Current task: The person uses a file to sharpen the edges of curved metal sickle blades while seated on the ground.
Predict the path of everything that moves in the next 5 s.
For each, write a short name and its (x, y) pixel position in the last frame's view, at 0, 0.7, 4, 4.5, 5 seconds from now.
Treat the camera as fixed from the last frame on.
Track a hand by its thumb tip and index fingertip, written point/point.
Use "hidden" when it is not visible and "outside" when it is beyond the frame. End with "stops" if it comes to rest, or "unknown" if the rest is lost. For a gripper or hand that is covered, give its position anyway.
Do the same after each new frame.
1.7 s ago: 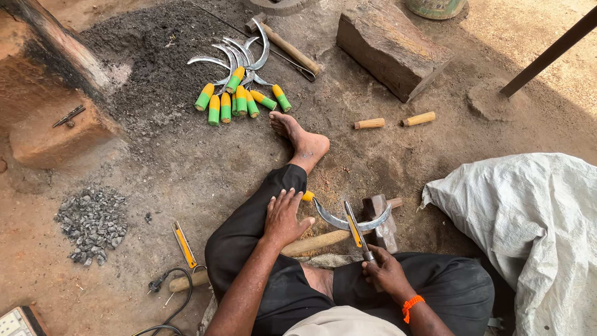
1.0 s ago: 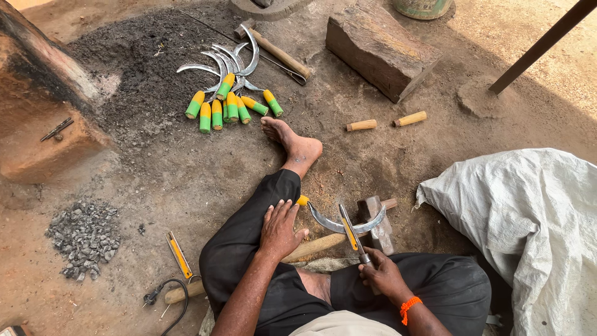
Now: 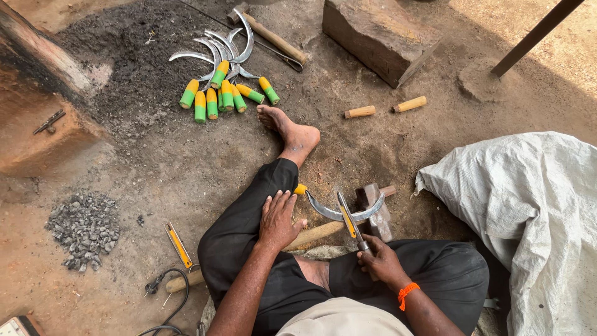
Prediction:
metal file with yellow stripe: (353, 229) (353, 228) (344, 217) (334, 203) (348, 211)
curved sickle with yellow handle: (328, 213) (328, 213) (339, 210) (346, 211) (339, 209)
left hand: (303, 222)/(292, 194) (304, 223)/(292, 196) (334, 200)/(323, 199) stops
right hand: (359, 254)/(361, 236) (360, 255)/(361, 237) (357, 251)/(357, 227) (349, 234)/(347, 212) (363, 241)/(363, 219)

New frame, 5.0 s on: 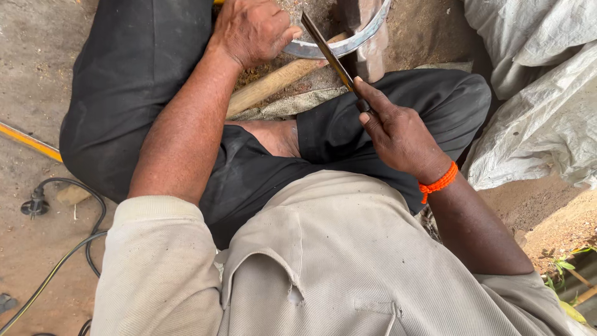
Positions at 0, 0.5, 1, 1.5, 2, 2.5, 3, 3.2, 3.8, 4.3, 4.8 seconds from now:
metal file with yellow stripe: (336, 63) (332, 74) (335, 65) (327, 71) (334, 76) (312, 42) (303, 30) (338, 51) (311, 38) (310, 44) (321, 2)
curved sickle with yellow handle: (310, 50) (311, 51) (310, 50) (307, 52) (310, 52) (308, 48) (305, 53) (310, 52) (311, 57) (304, 52) (293, 38)
right hand: (362, 116)/(362, 75) (355, 127)/(353, 90) (365, 115)/(362, 73) (351, 124)/(347, 85) (352, 125)/(350, 86) (338, 102)/(336, 63) (331, 79)/(327, 37) (366, 110)/(366, 69) (340, 96)/(337, 56) (338, 102)/(334, 61) (342, 65)/(347, 17)

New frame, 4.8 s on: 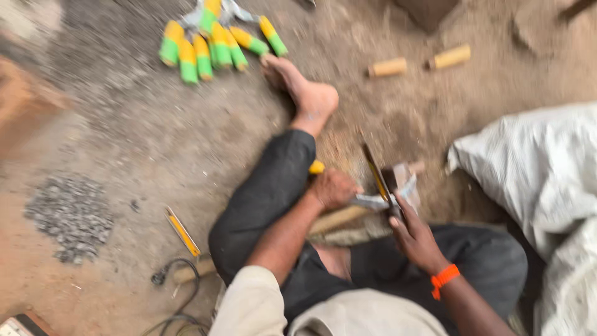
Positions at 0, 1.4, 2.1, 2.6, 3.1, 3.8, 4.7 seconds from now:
metal file with yellow stripe: (381, 183) (392, 198) (390, 195) (390, 200) (384, 194) stops
curved sickle with yellow handle: (360, 199) (361, 209) (363, 208) (365, 210) (347, 200) stops
left hand: (360, 190)/(348, 191) (369, 200)/(355, 199) (368, 202)/(356, 199) (367, 203)/(357, 198) (336, 180)/(315, 171) (331, 179)/(333, 185) (338, 183)/(335, 185)
right hand: (392, 221)/(397, 193) (388, 233)/(398, 210) (386, 232)/(397, 208) (385, 233)/(396, 210) stops

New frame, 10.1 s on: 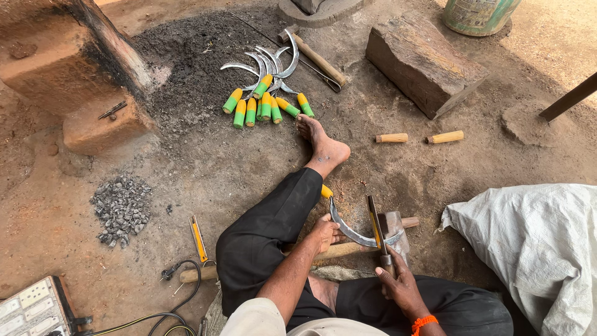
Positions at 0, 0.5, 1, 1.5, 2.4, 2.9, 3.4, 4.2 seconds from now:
metal file with yellow stripe: (378, 231) (378, 232) (377, 233) (377, 231) (381, 250) (362, 229) (370, 211) (371, 245)
left hand: (338, 224)/(342, 215) (338, 225)/(343, 214) (342, 220)/(342, 219) (348, 222)/(342, 218) (361, 227)/(350, 224) (360, 225)/(348, 221) (358, 228)/(349, 223) (361, 230)/(350, 226)
right hand: (376, 269)/(387, 247) (377, 269)/(387, 246) (375, 269)/(385, 245) (376, 269)/(386, 244) (395, 291)/(398, 264) (376, 270)/(376, 245) (382, 257)/(384, 233) (382, 281)/(384, 255)

